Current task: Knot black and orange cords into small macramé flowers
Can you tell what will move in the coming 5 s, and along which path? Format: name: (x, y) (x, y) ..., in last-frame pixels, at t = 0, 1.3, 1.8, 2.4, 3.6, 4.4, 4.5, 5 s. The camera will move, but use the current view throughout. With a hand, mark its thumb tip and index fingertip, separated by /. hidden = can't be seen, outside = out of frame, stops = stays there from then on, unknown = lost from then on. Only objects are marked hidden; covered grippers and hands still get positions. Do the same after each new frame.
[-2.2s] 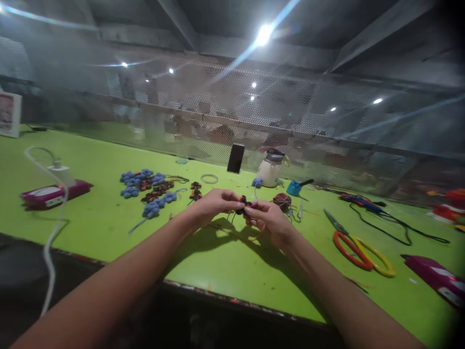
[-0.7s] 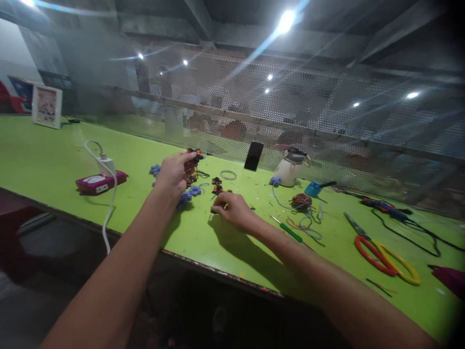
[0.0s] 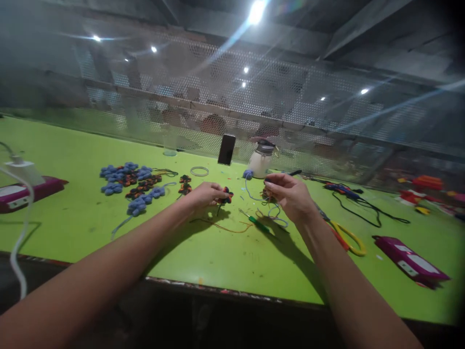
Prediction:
black and orange yarn flower: (225, 197) (234, 207) (238, 204) (240, 200) (238, 195) stops
left hand: (234, 197)/(228, 198) (239, 209)/(238, 207) (239, 198)/(240, 203) (241, 195)/(242, 202) (237, 189)/(237, 197) (241, 194)/(239, 202) (241, 194)/(239, 202) (241, 200)/(240, 193)
right hand: (265, 188)/(266, 181) (238, 209)/(236, 202) (244, 203)/(241, 197) (247, 203)/(246, 191) (247, 198)/(246, 194) (241, 202)/(240, 202) (240, 201)/(240, 203) (246, 194)/(247, 202)

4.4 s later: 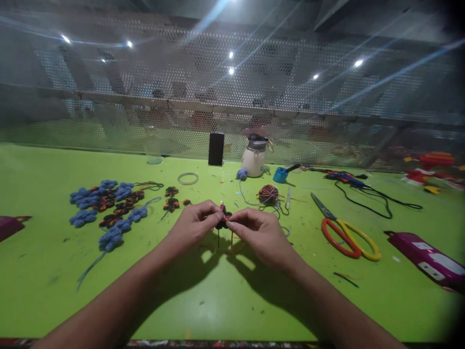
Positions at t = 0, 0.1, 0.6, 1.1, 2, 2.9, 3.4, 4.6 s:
black and orange yarn flower: (224, 218) (224, 218) (226, 217) (228, 216) (223, 216) (220, 217) (224, 222) (226, 228)
green-handled crochet hook: hidden hidden hidden (250, 232) hidden (244, 227) (248, 217) hidden
left hand: (227, 215)/(226, 226) (227, 214)/(226, 225) (229, 222)/(228, 210) (230, 230)/(237, 218) (226, 212)/(226, 219) (223, 215)/(218, 216) (226, 216)/(221, 216) (228, 222)/(228, 218)
right hand: (228, 225)/(227, 224) (227, 225)/(227, 226) (233, 216)/(236, 222) (245, 204)/(248, 209) (228, 218)/(233, 236) (251, 231)/(250, 233) (253, 218)/(250, 221) (243, 223)/(243, 230)

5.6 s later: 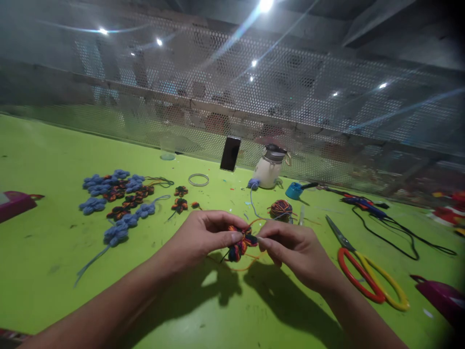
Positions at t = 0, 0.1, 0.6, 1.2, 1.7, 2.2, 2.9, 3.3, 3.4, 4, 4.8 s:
black and orange yarn flower: (240, 242) (241, 242) (243, 242) (240, 245) (234, 247) (234, 249) (232, 255) (234, 255) (235, 255) (239, 244) (243, 262)
green-handled crochet hook: hidden hidden hidden hidden hidden hidden (254, 252) (260, 251) (261, 252) (263, 241) (265, 244)
left hand: (246, 237)/(248, 229) (247, 236)/(248, 228) (247, 235)/(247, 226) (247, 233)/(244, 234) (247, 234)/(239, 238) (241, 242)/(242, 238) (242, 245)/(242, 243) (244, 248)/(245, 245) (244, 249)/(245, 244) (241, 246)/(248, 228) (245, 259)/(244, 251)
right hand: (261, 242)/(258, 247) (261, 242)/(258, 247) (257, 247)/(255, 247) (252, 244)/(250, 252) (246, 246)/(244, 254) (250, 259)/(249, 257) (263, 255)/(251, 259) (270, 256)/(257, 255) (273, 256)/(259, 255) (271, 246)/(260, 247) (257, 246)/(256, 252)

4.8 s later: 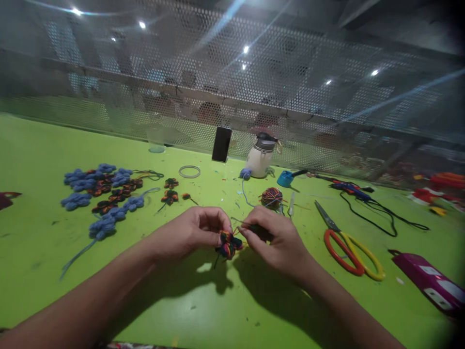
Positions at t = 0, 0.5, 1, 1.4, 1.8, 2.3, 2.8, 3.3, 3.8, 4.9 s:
black and orange yarn flower: (229, 245) (230, 242) (235, 250) (231, 231) (225, 225) (228, 234) (232, 233) (236, 237) (238, 239) (232, 233)
green-handled crochet hook: (252, 228) (255, 223) (243, 226) (248, 224) (255, 221) (254, 231) (256, 225) (260, 221) (264, 216) (265, 227)
left hand: (231, 243)/(230, 235) (230, 244)/(242, 234) (239, 255)/(244, 250) (236, 236)/(232, 237) (232, 222)/(230, 226) (234, 230)/(233, 235) (235, 239)/(234, 232) (239, 247)/(241, 241) (239, 241)/(241, 245) (233, 226)/(236, 238)
right hand: (244, 230)/(243, 236) (246, 226)/(246, 232) (233, 232)/(234, 233) (233, 239)/(235, 237) (241, 228)/(239, 218) (241, 229)/(236, 226) (242, 227)/(244, 228) (244, 220)/(251, 227) (248, 215)/(254, 224) (248, 226)/(253, 233)

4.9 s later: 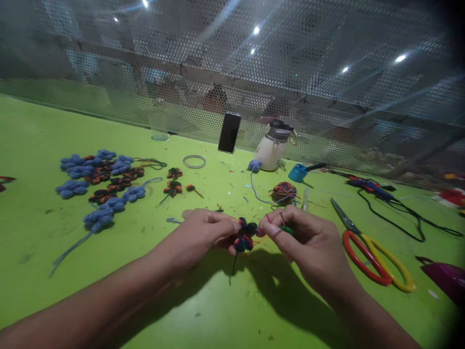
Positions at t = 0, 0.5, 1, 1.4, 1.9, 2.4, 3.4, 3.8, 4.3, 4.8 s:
black and orange yarn flower: (244, 235) (246, 231) (244, 221) (242, 215) (244, 220) (248, 226) (255, 235) (258, 244) (260, 250) (247, 232)
green-handled crochet hook: (286, 230) (285, 233) (311, 218) hidden hidden hidden hidden hidden hidden hidden
left hand: (245, 227)/(249, 241) (250, 242)/(250, 228) (247, 234)/(251, 219) (243, 228)/(248, 210) (247, 232)/(252, 215) (248, 239)/(258, 218) (254, 246)/(262, 226) (256, 250)/(264, 229) (260, 253)/(271, 238) (250, 237)/(253, 231)
right hand: (264, 227)/(270, 237) (266, 231)/(271, 240) (312, 202)/(287, 210) (257, 226)/(264, 245) (257, 229)/(259, 245) (258, 234)/(260, 248) (261, 246)/(245, 237) (262, 250)/(248, 253) (266, 253)/(253, 247) (253, 234)/(247, 223)

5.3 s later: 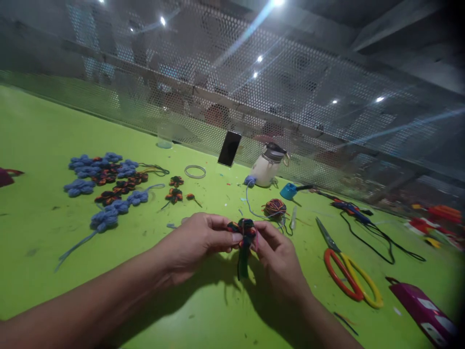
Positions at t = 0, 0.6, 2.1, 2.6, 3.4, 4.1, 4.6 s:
black and orange yarn flower: (243, 234) (244, 231) (250, 252) (246, 248) (243, 250) (247, 253) (251, 268)
green-handled crochet hook: (243, 264) (243, 260) (255, 280) (251, 286) (251, 288) (246, 286) (248, 297)
left hand: (250, 239)/(247, 236) (248, 239)/(247, 237) (255, 261)/(256, 256) (254, 262)/(251, 258) (254, 267)/(251, 258) (257, 267)/(253, 255) (254, 275)/(248, 268)
right hand: (252, 233)/(247, 233) (266, 238)/(262, 242) (253, 237)/(253, 246) (258, 258)/(248, 262) (248, 247)/(248, 258) (250, 244)/(260, 253) (246, 254)/(246, 265)

